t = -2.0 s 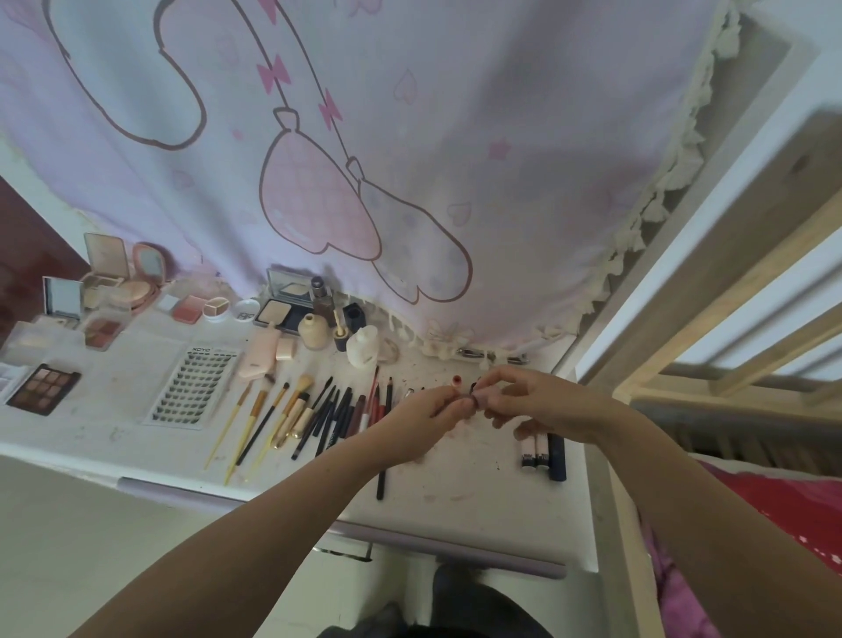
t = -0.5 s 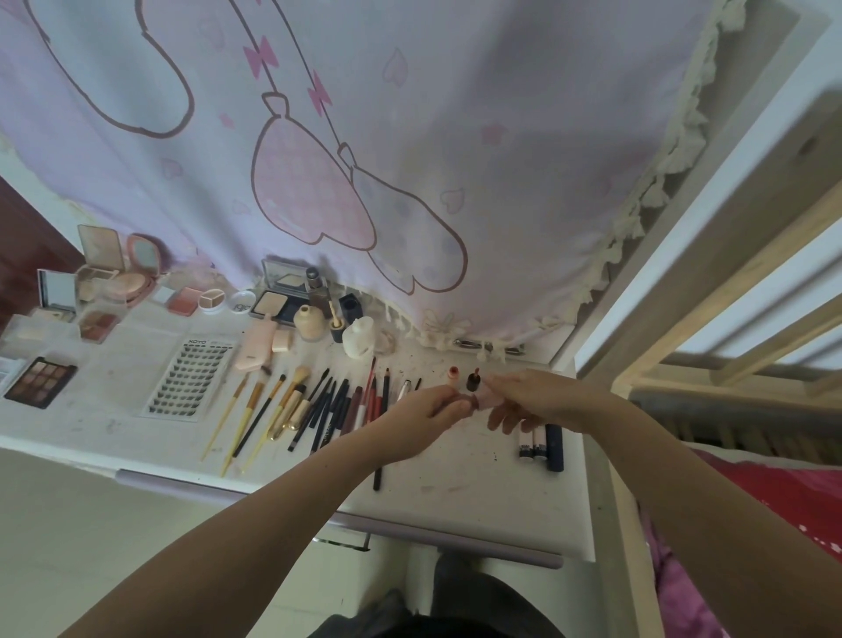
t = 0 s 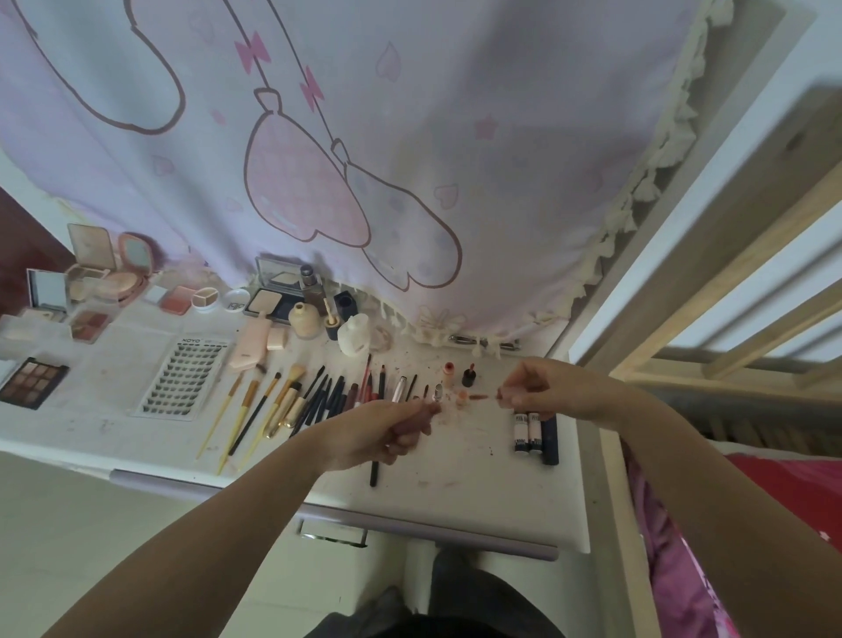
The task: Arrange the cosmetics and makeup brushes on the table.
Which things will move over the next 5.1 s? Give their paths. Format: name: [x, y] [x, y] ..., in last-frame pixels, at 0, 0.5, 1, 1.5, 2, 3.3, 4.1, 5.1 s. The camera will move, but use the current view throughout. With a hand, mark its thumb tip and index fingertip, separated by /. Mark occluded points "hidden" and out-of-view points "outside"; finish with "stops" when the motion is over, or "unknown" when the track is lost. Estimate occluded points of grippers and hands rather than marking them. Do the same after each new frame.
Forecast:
pink lip gloss applicator cap: [499, 396] [483, 410] [462, 420] stops
pink and black lip tint bottle: [521, 430] [521, 430] [521, 430] hidden hidden [467, 442] [468, 416] [393, 426]
black lip tint applicator cap: [521, 447] [521, 447] [521, 447] hidden hidden hidden [491, 415] [513, 413]
left hand: [428, 399]/[438, 431] [435, 432]/[434, 417] [438, 422]/[425, 410] [453, 429]/[443, 425] [519, 425]/[509, 425] [478, 445]/[469, 451] [478, 415]/[471, 419] [414, 424]/[414, 420]
right hand: [505, 399]/[504, 390] [476, 417]/[476, 413] [455, 423]/[457, 414] [505, 411]/[499, 407] [511, 400]/[519, 410] [475, 429]/[479, 444] [479, 392]/[484, 415] [518, 416]/[502, 419]

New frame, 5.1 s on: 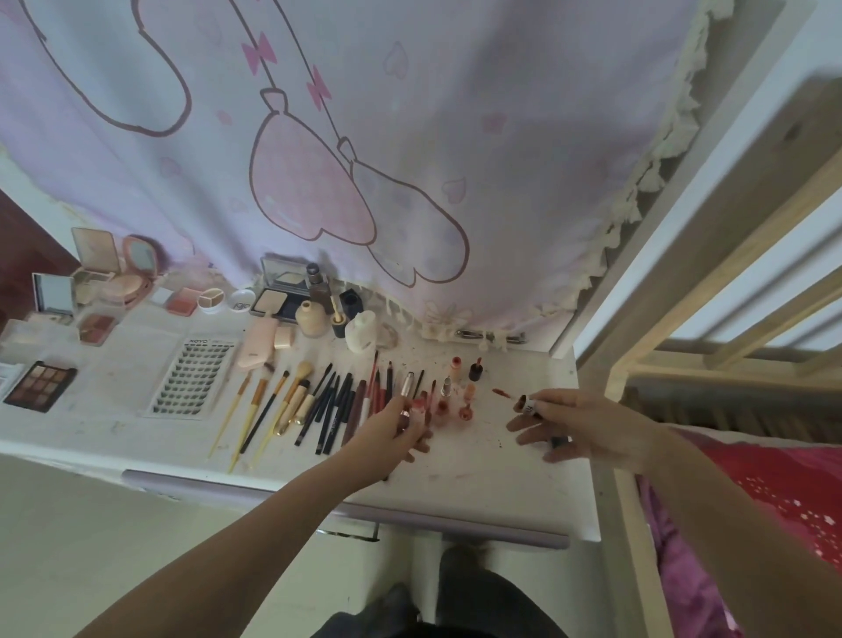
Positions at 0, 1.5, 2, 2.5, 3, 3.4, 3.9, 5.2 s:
pink and black lip tint bottle: [404, 421] [436, 446] stops
black lip tint applicator cap: [524, 404] [459, 448] stops
pink and black lip tint bottle: hidden [536, 415] [541, 401] [547, 385] [506, 399] [503, 398] [514, 397] [516, 392]
black lip tint applicator cap: hidden [540, 435] [533, 421] [526, 406] [519, 390] [521, 393] [538, 389] [543, 372]
left hand: [425, 418]/[424, 414] [526, 442]/[531, 428] [535, 418]/[516, 422] [535, 385]/[538, 402] [503, 393]/[498, 405] [501, 393]/[499, 404] [513, 393]/[509, 400] [517, 396]/[506, 391]
right hand: [528, 407]/[512, 411] [551, 404]/[540, 403] [524, 397]/[529, 402] [529, 358]/[542, 375] [515, 379]/[512, 391] [512, 378]/[506, 384] [525, 365]/[530, 394] [535, 380]/[534, 372]

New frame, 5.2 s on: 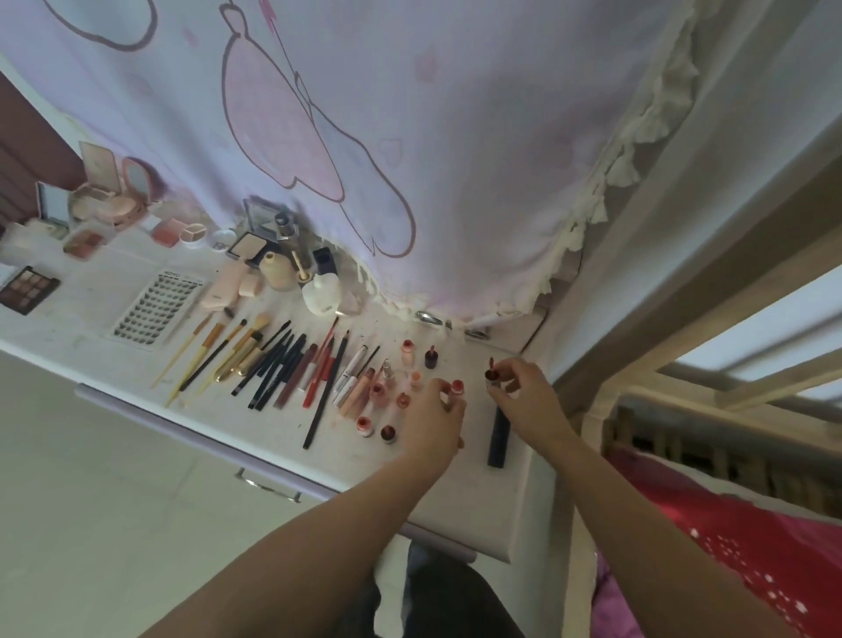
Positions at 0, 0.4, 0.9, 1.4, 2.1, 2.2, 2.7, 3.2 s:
pink and black lip tint bottle: [455, 391] [451, 372] stops
black lip tint applicator cap: [493, 375] [477, 369] stops
dark navy lipstick tube: [499, 445] [499, 445] [498, 445] [470, 425] [431, 425] [425, 415] [422, 397] [452, 414]
dark navy lipstick cap: [503, 418] [504, 414] [505, 410] [486, 426] [457, 440] [457, 432] [500, 394] [487, 404]
left hand: [461, 394]/[453, 386] [454, 378]/[449, 372] [477, 425]/[470, 430] [480, 423]/[472, 436] [451, 428]/[445, 437] [454, 422]/[450, 427] [432, 411]/[438, 396] [463, 416]/[465, 406]
right hand: [488, 381]/[490, 372] [471, 373]/[473, 368] [493, 399]/[515, 408] [472, 390]/[482, 421] [430, 393]/[443, 443] [429, 388]/[439, 434] [497, 390]/[482, 382] [480, 414]/[476, 410]

